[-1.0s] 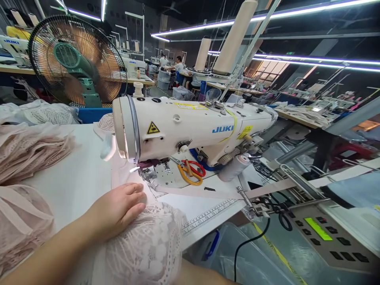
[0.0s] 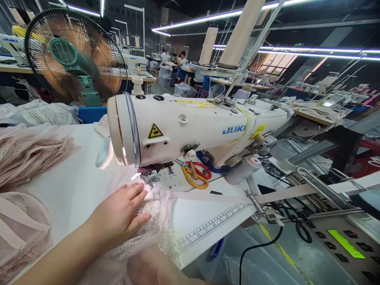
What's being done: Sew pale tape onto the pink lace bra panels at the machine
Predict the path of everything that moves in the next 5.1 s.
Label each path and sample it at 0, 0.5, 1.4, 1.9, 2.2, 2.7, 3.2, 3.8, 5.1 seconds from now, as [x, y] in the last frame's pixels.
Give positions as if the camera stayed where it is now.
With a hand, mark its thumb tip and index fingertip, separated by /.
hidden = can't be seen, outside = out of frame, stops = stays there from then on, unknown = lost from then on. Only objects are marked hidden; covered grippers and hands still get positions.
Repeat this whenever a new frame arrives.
pink lace bra panel: [135, 230] [132, 224] [112, 237] [118, 247] [119, 248] [123, 236] [123, 224] [118, 223] [117, 212]
left hand: [145, 214]/[148, 192] [143, 206]/[144, 186] [116, 211]/[142, 206] [129, 233]/[139, 232] [129, 230]/[141, 229] [135, 216]/[147, 214] [131, 195]/[145, 197] [128, 187]/[139, 186] [116, 202]/[131, 190]
right hand: [128, 275]/[112, 256] [121, 257]/[109, 247] [151, 231]/[151, 238] [160, 209]/[148, 194] [159, 213]/[156, 216] [152, 205]/[154, 209] [148, 197]/[146, 196] [149, 198]/[143, 190] [142, 232]/[140, 244]

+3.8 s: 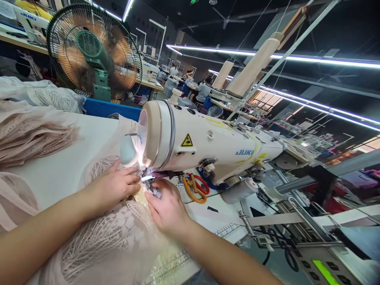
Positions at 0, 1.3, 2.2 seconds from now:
pink lace bra panel: [113, 226] [116, 213] [120, 206]
left hand: [127, 188]/[139, 189] [116, 202]/[131, 192] [132, 194]/[135, 187]
right hand: [150, 204]/[144, 194] [142, 240]/[136, 253] [152, 215]/[145, 210]

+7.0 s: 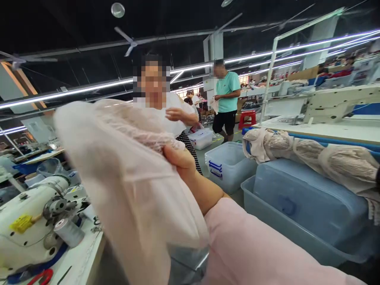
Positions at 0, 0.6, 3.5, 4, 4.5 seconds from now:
pink lace bra with straps: [137, 174] outside hidden hidden hidden
right hand: [144, 150]/[128, 145] outside outside outside outside

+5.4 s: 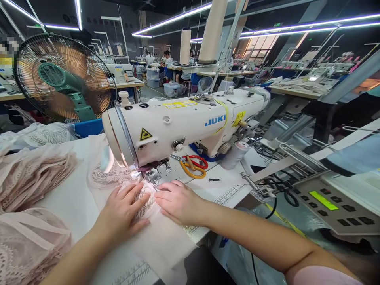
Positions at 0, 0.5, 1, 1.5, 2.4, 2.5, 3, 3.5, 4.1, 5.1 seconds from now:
pink lace bra panel: [140, 203] [138, 199] [138, 197] [137, 192] [133, 192] [132, 192] [133, 191] [129, 186] stops
left hand: [146, 218]/[150, 196] [139, 204]/[141, 186] [137, 200]/[137, 182] [133, 191]/[130, 176] [148, 220]/[141, 193] [148, 218]/[141, 193] [150, 220]/[142, 194] [152, 221]/[144, 194] [155, 222]/[149, 193] [160, 218]/[154, 192]
right hand: [159, 212]/[157, 203] [155, 202]/[152, 195] [154, 202]/[152, 196] [153, 200]/[151, 194] [155, 202]/[154, 200] [155, 202]/[155, 200] [154, 202]/[153, 198] [155, 205]/[151, 200] [157, 205]/[151, 200] [159, 202]/[157, 200]

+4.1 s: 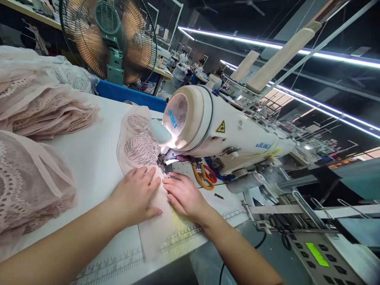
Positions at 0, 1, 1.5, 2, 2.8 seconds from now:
pink lace bra panel: [142, 165] [146, 163] [146, 160] [143, 153] [140, 149]
left hand: [158, 210]/[158, 180] [165, 208]/[164, 181] [166, 210]/[164, 186] [160, 201]/[164, 185] [158, 198]/[163, 190]
right hand: [169, 195]/[163, 188] [175, 193]/[171, 190] [176, 194]/[171, 191] [175, 196]/[170, 192] [172, 199]/[167, 194]

